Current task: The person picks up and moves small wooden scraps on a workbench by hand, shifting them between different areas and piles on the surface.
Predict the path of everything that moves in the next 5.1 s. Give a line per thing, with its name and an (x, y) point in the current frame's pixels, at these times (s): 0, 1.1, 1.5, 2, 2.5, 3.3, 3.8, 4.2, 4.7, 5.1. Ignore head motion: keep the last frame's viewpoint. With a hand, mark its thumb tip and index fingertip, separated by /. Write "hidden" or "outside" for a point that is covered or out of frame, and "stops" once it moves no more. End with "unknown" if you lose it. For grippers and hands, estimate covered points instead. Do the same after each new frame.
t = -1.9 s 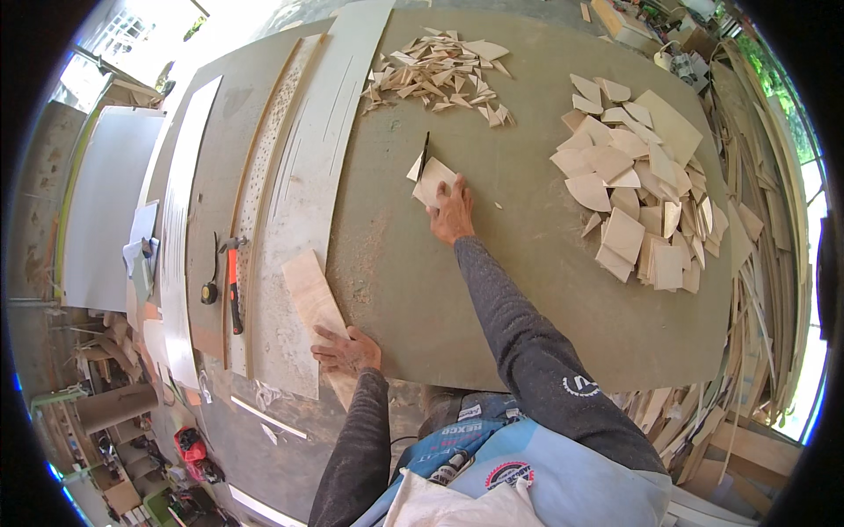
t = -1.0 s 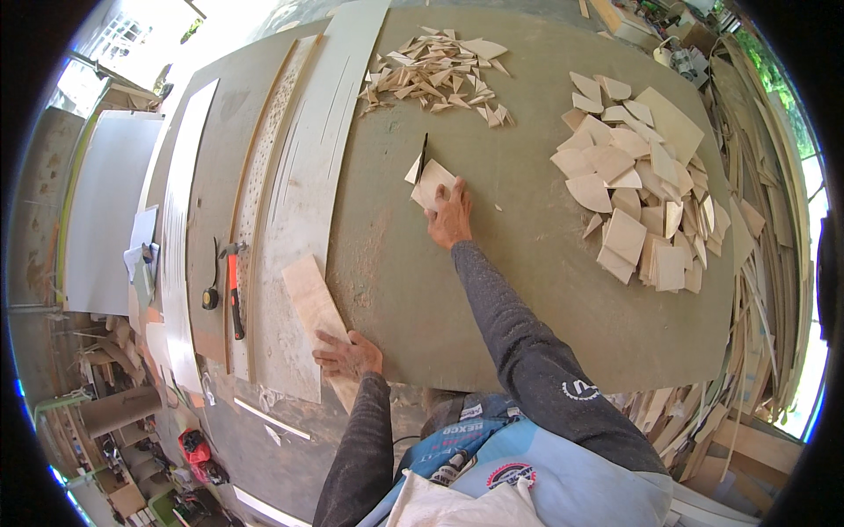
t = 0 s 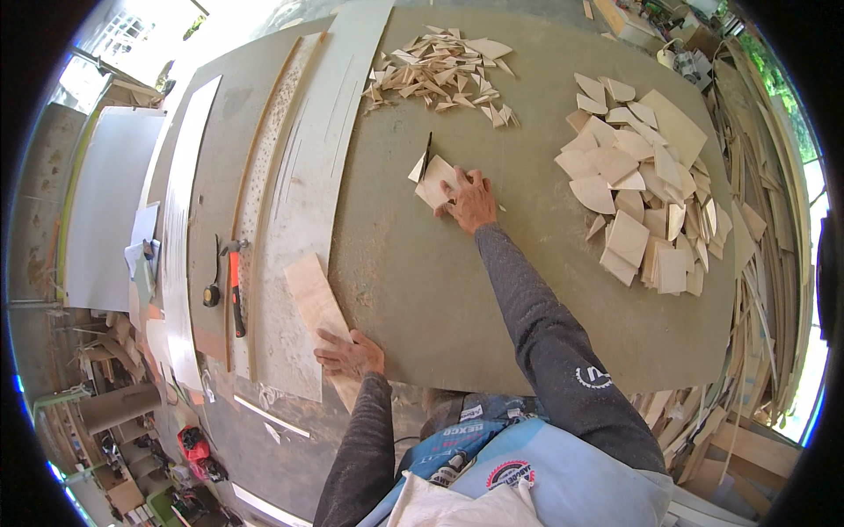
right hand: (439, 212)/(445, 185) (444, 193)/(447, 171) (446, 206)/(443, 187) (448, 206)/(442, 189) (445, 200)/(443, 182) (443, 207)/(441, 187) (442, 205)/(443, 186) (443, 209)/(442, 190) (442, 204)/(442, 186) (442, 200)/(442, 183)

